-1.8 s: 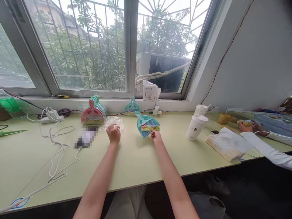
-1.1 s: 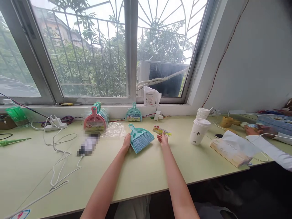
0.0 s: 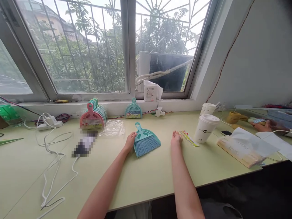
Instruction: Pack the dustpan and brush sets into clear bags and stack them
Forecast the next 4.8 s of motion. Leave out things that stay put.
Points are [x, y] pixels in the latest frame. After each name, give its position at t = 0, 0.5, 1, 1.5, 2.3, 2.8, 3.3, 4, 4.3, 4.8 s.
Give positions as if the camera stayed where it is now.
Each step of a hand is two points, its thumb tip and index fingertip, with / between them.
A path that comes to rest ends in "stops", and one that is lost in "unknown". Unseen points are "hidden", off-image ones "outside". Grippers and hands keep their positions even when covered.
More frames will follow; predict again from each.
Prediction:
teal dustpan: [146, 140] [144, 135] [147, 137] [141, 137] [143, 140] [143, 140] [146, 142] [151, 143] [153, 144] [155, 146]
teal brush with blue bristles: [146, 141] [144, 136] [146, 136] [169, 136] [170, 138] [170, 139] [171, 139] [154, 141] [153, 142] [154, 146]
left hand: [137, 133]/[139, 135] [136, 132]/[137, 130] [141, 134]/[142, 129] [132, 135]/[133, 134] [131, 132]/[131, 136] [129, 133]/[131, 137] [135, 137]/[134, 142] [143, 139]/[141, 147] [139, 140]/[140, 135] [141, 142]/[144, 139]
right hand: [175, 133]/[177, 130] [141, 133]/[143, 132] [145, 130]/[147, 132] [165, 130]/[167, 131] [167, 136]/[167, 133] [167, 136]/[173, 127] [167, 135]/[169, 130] [153, 134]/[155, 128] [149, 138]/[149, 131] [149, 141]/[149, 138]

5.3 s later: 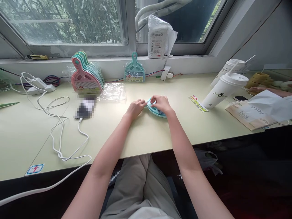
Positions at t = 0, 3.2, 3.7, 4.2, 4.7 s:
teal dustpan: [156, 108] [133, 96] [134, 97] [132, 95] [130, 94]
teal brush with blue bristles: [156, 108] [133, 95] [133, 95] [132, 94] [130, 93]
colorful label card: [198, 103] [198, 103] [198, 103] [198, 103] [152, 102]
left hand: [142, 106]/[147, 106] [131, 96]/[128, 94] [132, 96]/[129, 94] [134, 98]/[128, 94] [128, 95]/[125, 93]

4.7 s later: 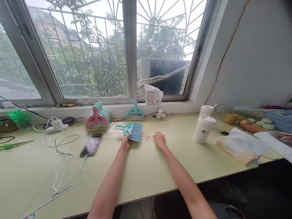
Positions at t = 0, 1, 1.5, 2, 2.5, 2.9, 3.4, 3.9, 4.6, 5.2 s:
teal dustpan: [133, 131] [142, 133] [142, 133] [143, 132] [146, 133] [149, 136] [145, 137] [148, 135] [145, 131] [148, 127]
teal brush with blue bristles: [133, 131] [141, 132] [141, 132] [143, 131] [144, 132] [147, 135] [144, 137] [147, 134] [143, 130] [147, 126]
colorful label card: [152, 138] [144, 138] [145, 137] [147, 135] [149, 134] [152, 136] [149, 137] [151, 135] [147, 133] [151, 131]
clear plastic bag: [116, 128] [116, 128] [116, 128] [116, 128] [120, 131] [122, 131] [123, 129] [124, 127] [133, 125] [142, 127]
left hand: [132, 133]/[129, 131] [140, 135]/[139, 131] [141, 138]/[139, 132] [142, 137]/[141, 132] [132, 137]/[132, 137] [128, 139]/[128, 137] [125, 136]/[127, 134] [128, 134]/[130, 133] [135, 130]/[134, 128] [145, 135]/[149, 134]
right hand: [154, 136]/[155, 133] [143, 137]/[143, 130] [144, 136]/[147, 128] [148, 135]/[149, 133] [150, 135]/[151, 132] [154, 136]/[154, 133] [151, 137]/[151, 134] [152, 137]/[153, 134] [148, 134]/[149, 133] [152, 132]/[152, 131]

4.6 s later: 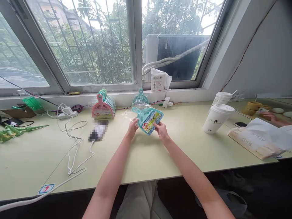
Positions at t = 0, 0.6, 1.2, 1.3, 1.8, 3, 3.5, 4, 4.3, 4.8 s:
teal dustpan: [149, 119] [153, 115] [154, 116] [152, 116] [156, 119] [153, 117] [148, 119] [146, 121] [150, 122] [150, 122]
teal brush with blue bristles: [148, 118] [152, 114] [153, 114] [152, 115] [155, 117] [152, 115] [147, 117] [146, 120] [150, 121] [150, 121]
colorful label card: [152, 122] [156, 119] [157, 120] [156, 120] [157, 123] [155, 121] [150, 122] [147, 124] [152, 126] [151, 125]
clear plastic bag: [137, 113] [147, 115] [152, 117] [152, 118] [155, 120] [153, 120] [148, 121] [146, 122] [150, 123] [151, 123]
left hand: [139, 118]/[139, 116] [150, 123]/[154, 122] [153, 124]/[153, 121] [152, 124]/[151, 120] [153, 127]/[152, 121] [150, 124]/[150, 120] [142, 123]/[142, 120] [141, 124]/[143, 124] [147, 128]/[147, 126] [146, 123]/[138, 117]
right hand: [153, 123]/[154, 121] [157, 121]/[158, 120] [157, 121]/[158, 119] [156, 122]/[157, 120] [165, 117]/[164, 120] [157, 122]/[159, 119] [160, 124]/[159, 122] [158, 121]/[155, 122] [158, 121]/[157, 120] [159, 121]/[159, 121]

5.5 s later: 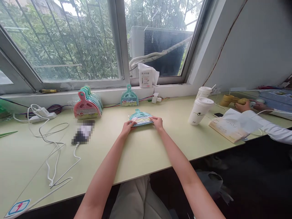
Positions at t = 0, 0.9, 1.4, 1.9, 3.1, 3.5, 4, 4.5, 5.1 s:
teal dustpan: [141, 119] [138, 115] [105, 110] [84, 113] [86, 110] stops
teal brush with blue bristles: [141, 117] [138, 113] [105, 109] [84, 111] [85, 109] stops
colorful label card: [142, 121] [139, 121] [106, 116] [86, 118] [88, 116] stops
clear plastic bag: [141, 119] [138, 116] [106, 112] [85, 114] [86, 111] stops
teal dustpan: [129, 97] [129, 97] [129, 97] [129, 97] [129, 97] [129, 97] [128, 99] [126, 120] [125, 119]
teal brush with blue bristles: [129, 96] [129, 96] [129, 96] [129, 96] [129, 96] [129, 96] [128, 98] [125, 118] [124, 118]
colorful label card: [129, 103] [129, 103] [129, 103] [129, 103] [129, 103] [129, 103] [128, 104] [128, 125] [129, 123]
clear plastic bag: [129, 99] [129, 99] [129, 99] [129, 99] [129, 99] [129, 99] [128, 100] [126, 121] [122, 121]
left hand: [136, 121]/[136, 123] [129, 122]/[128, 118] [95, 118]/[95, 114] [76, 121]/[74, 118] [81, 114]/[72, 112] [78, 111]/[70, 108] [113, 115]/[113, 113] unknown
right hand: [150, 117]/[149, 118] [146, 119]/[147, 119] [116, 115]/[118, 116] [97, 116]/[98, 115] [95, 117]/[97, 106] [110, 109]/[117, 102] [136, 103]/[137, 102] [137, 117]/[135, 116] [132, 124]/[133, 128]

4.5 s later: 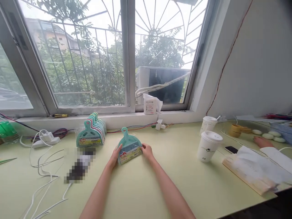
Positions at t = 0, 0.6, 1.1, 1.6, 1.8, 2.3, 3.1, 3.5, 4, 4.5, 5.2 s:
teal dustpan: [129, 148] [129, 151] [137, 153] [152, 143] [137, 153] [138, 156] [139, 158] [139, 162] [139, 163] [152, 164] [151, 165]
teal brush with blue bristles: [129, 146] [128, 150] [136, 152] [151, 141] [136, 152] [136, 157] [157, 153] [166, 162] [166, 163] [152, 164] [151, 166]
colorful label card: [130, 156] [133, 157] [142, 158] [155, 151] [142, 160] [176, 156] stops
clear plastic bag: [129, 150] [125, 153] [126, 156] [118, 152] stops
right hand: [141, 146]/[139, 145] [136, 157]/[136, 162] [144, 152]/[147, 150] [154, 148]/[156, 145] [144, 154]/[145, 151] [163, 145]/[157, 151] [161, 144]/[159, 146] [163, 153]/[165, 152] [161, 154]/[163, 153] [146, 161]/[146, 160] [143, 162]/[144, 161]

